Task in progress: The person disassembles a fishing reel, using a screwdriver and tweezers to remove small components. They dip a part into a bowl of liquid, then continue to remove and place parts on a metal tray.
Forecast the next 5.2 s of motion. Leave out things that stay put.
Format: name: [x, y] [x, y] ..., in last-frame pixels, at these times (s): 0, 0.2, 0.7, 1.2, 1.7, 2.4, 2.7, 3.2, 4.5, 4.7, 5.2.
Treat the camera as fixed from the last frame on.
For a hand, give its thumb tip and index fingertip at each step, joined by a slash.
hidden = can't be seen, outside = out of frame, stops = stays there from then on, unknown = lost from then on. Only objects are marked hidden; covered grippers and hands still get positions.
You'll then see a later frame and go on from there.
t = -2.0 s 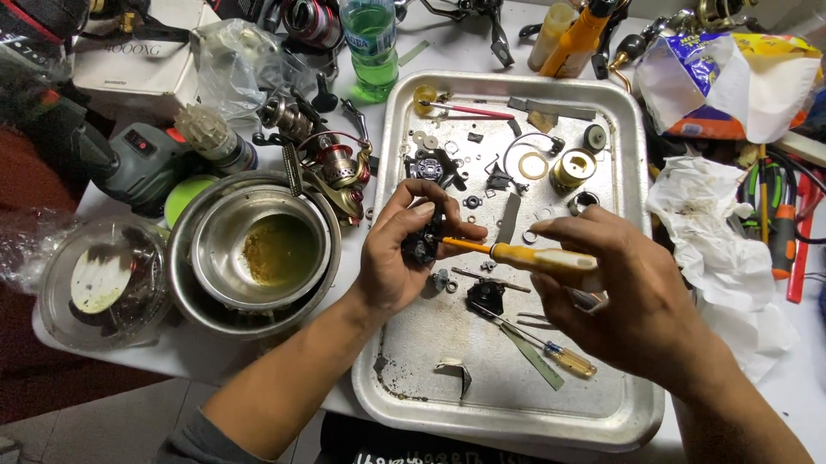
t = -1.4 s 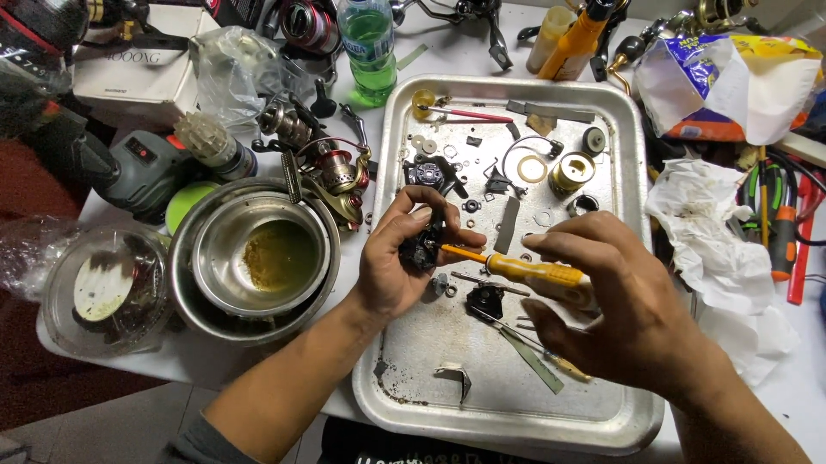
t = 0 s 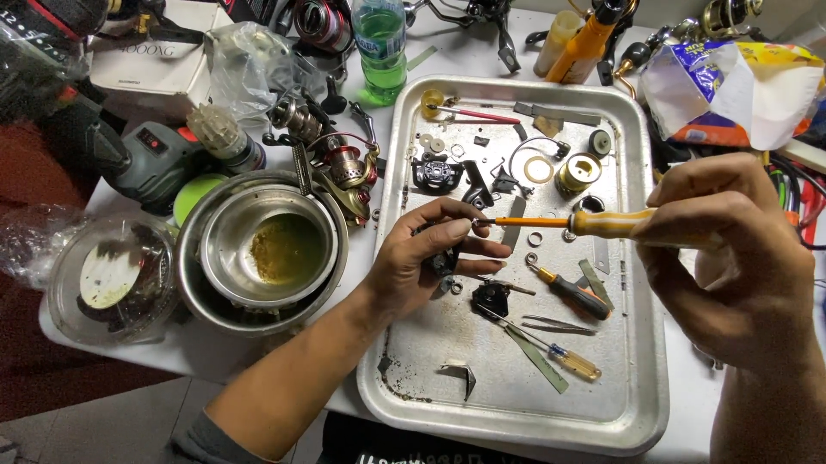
black fishing reel body: [441, 258] [442, 258] [445, 261] [460, 261] [462, 264] [450, 264] [448, 264] [443, 255] [421, 250] stops
yellow screwdriver with orange shaft: [594, 224] [594, 225] [669, 230] [555, 295] [562, 280] [642, 226] [651, 223] [688, 280] [498, 278] [511, 280] [497, 275]
left hand: [464, 227]/[480, 217] [467, 227]/[481, 218] [460, 224]/[482, 234] [492, 270]/[507, 268] [502, 270]/[524, 266] [475, 227]/[501, 231] [470, 222]/[497, 230] [445, 213]/[487, 215] [440, 217]/[463, 207] [444, 223]/[466, 208] [441, 230]/[468, 208]
right hand: [638, 236]/[646, 227] [635, 235]/[641, 225] [757, 237]/[730, 191] [513, 294]/[510, 262] [515, 286]/[521, 265] [647, 246]/[658, 244] [657, 244]/[664, 242] [784, 252]/[712, 239] [527, 313]/[501, 279] [525, 309]/[509, 269] [516, 302]/[493, 273]

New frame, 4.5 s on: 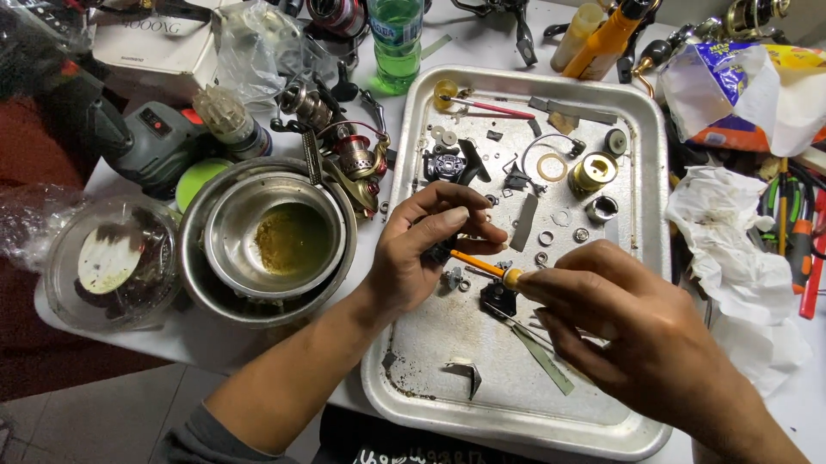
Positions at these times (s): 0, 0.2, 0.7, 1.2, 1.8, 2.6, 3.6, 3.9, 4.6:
yellow screwdriver with orange shaft: [519, 280] [529, 281] [516, 276] [533, 280] [534, 275] [536, 284] [543, 266] [545, 265] [600, 235]
right hand: [547, 317]/[522, 281] [543, 312]/[527, 270] [535, 304]/[513, 274] [570, 299]/[552, 257] [569, 282]/[557, 249] [549, 320]/[558, 254] [562, 294]/[572, 234] [577, 267]/[569, 229] [640, 262]/[644, 234]

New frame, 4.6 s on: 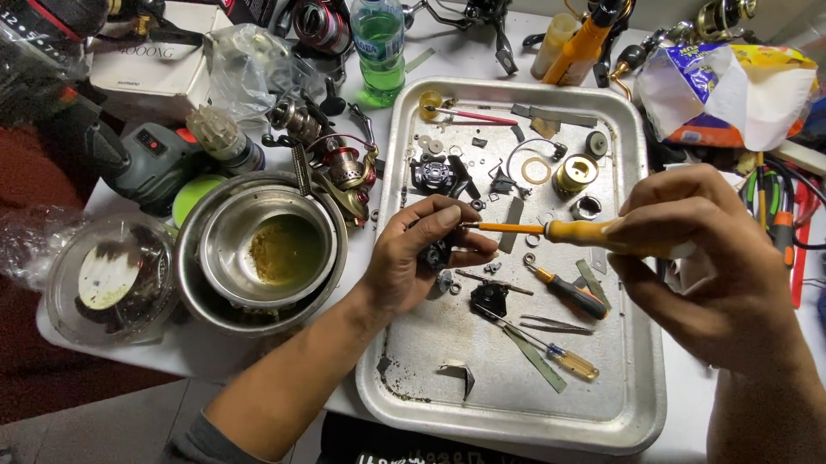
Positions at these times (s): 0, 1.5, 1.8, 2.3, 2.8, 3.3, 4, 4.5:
black fishing reel body: [436, 253] [463, 263] [447, 257] [447, 261] [447, 264] [451, 260] [437, 253] [435, 253]
yellow screwdriver with orange shaft: [574, 232] [581, 256] [666, 231] [652, 231] [657, 227] [667, 237] [532, 286] [619, 235]
left hand: [455, 216]/[473, 215] [503, 265]/[522, 263] [491, 249]/[512, 243] [485, 240]/[505, 237] [480, 236]/[499, 235] [450, 206]/[496, 228] [426, 190]/[482, 220] [422, 192]/[479, 220]
right hand: [613, 256]/[614, 229] [526, 268]/[536, 259] [639, 242]/[651, 238] [637, 255]/[653, 247] [627, 250]/[652, 247] [604, 242]/[613, 212] [502, 312]/[533, 295] [592, 229]/[624, 227]

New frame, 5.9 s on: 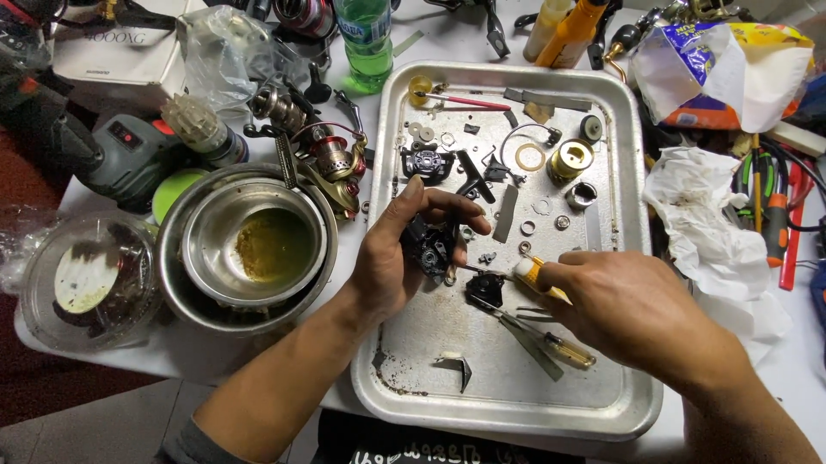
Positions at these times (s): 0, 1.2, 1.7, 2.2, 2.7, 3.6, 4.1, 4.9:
black fishing reel body: [430, 247] [429, 247] [432, 247] [435, 245] [434, 244] [432, 245] [445, 232] [468, 237]
yellow screwdriver with orange shaft: [549, 284] [564, 296] stops
small screwdriver with clear amber handle: [550, 339] [529, 322] [702, 255] [691, 255] [679, 249] stops
metal tweezers: [537, 313] [537, 313] [537, 313] [537, 313] [537, 313] [532, 267] [529, 241] [502, 246]
left hand: [415, 183]/[474, 212] [410, 179]/[477, 211] [416, 182]/[479, 214] [417, 182]/[477, 212] [415, 179]/[474, 210] [412, 178]/[480, 211] [422, 184]/[477, 172] [452, 213]/[485, 170]
right hand: [541, 301]/[549, 297] [536, 336]/[551, 328] [715, 207]/[729, 224] [689, 217]/[716, 254] [582, 280]/[596, 268] [526, 327]/[535, 318] [536, 235]/[524, 240] [506, 262]/[516, 245]

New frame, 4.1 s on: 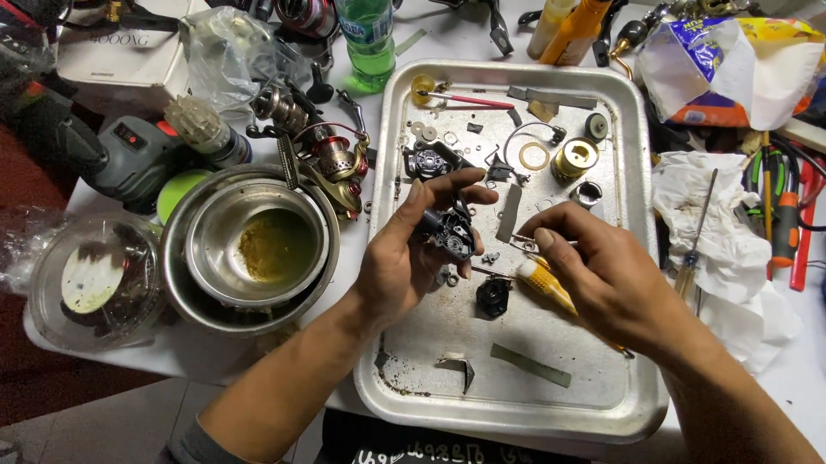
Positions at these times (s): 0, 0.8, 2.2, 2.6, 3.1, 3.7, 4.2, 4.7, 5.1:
black fishing reel body: [447, 235] [470, 240] [455, 238] [427, 221] [395, 216] [418, 218] [442, 230] [471, 267] [470, 270]
metal tweezers: [532, 244] [504, 249] [537, 250] [479, 269] [448, 270] [580, 245] [572, 226] [521, 289] [515, 289]
left hand: [423, 187]/[479, 174] [453, 216]/[487, 172] [437, 212]/[478, 170] [400, 204]/[438, 154] [365, 203]/[402, 143] [392, 206]/[428, 151] [421, 206]/[462, 161] [459, 238]/[509, 193] [462, 239]/[509, 197]
right hand: [540, 237]/[528, 242] [508, 265]/[519, 248] [543, 259]/[541, 274] [491, 285]/[501, 280] [459, 299]/[472, 281] [585, 258]/[603, 254] [576, 244]/[571, 218] [517, 309]/[519, 286] [512, 302]/[513, 288]

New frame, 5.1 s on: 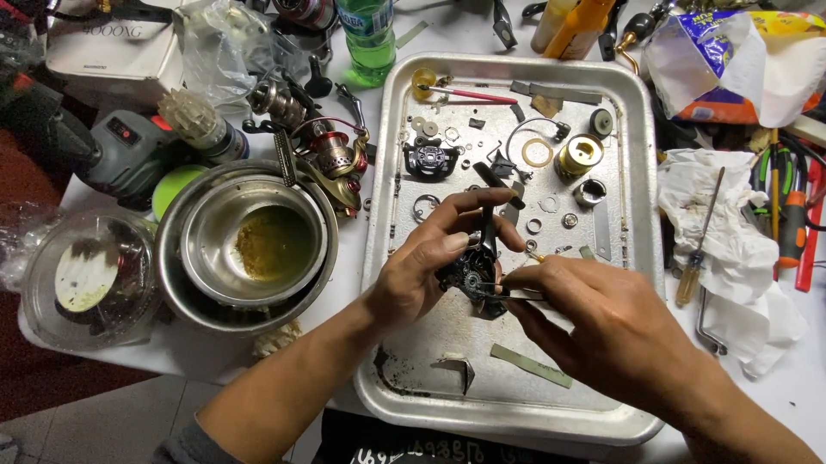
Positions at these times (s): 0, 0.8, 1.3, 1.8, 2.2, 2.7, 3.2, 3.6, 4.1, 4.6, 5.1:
black fishing reel body: [470, 272] [467, 270] [452, 259] [451, 263] [423, 247] [429, 265] [435, 267] [456, 275] [466, 266] [474, 287] [479, 301]
metal tweezers: [516, 293] [507, 288] [566, 269] [544, 260] [509, 270] [464, 309] [572, 193] [590, 203] [604, 218] [590, 255] [603, 257]
small round metal gear: hidden [475, 280] [522, 268] [509, 262] [472, 272] [440, 312] [439, 313] [439, 313] hidden hidden hidden
left hand: [462, 241]/[510, 196] [463, 245]/[510, 201] [443, 231]/[490, 191] [505, 286]/[500, 230] [400, 207]/[455, 200] [373, 190]/[474, 206] [376, 191]/[467, 203] [416, 213]/[485, 230] [500, 322]/[512, 248] [514, 338]/[519, 263] [509, 368]/[522, 272]
right hand: [513, 304]/[513, 290] [516, 304]/[510, 293] [575, 282]/[556, 265] [556, 264]/[537, 261] [511, 282]/[507, 276] [474, 320]/[461, 298] [586, 206]/[562, 197] [570, 226]/[564, 206] [580, 258]/[579, 225] [597, 286]/[587, 248] [597, 286]/[582, 257]

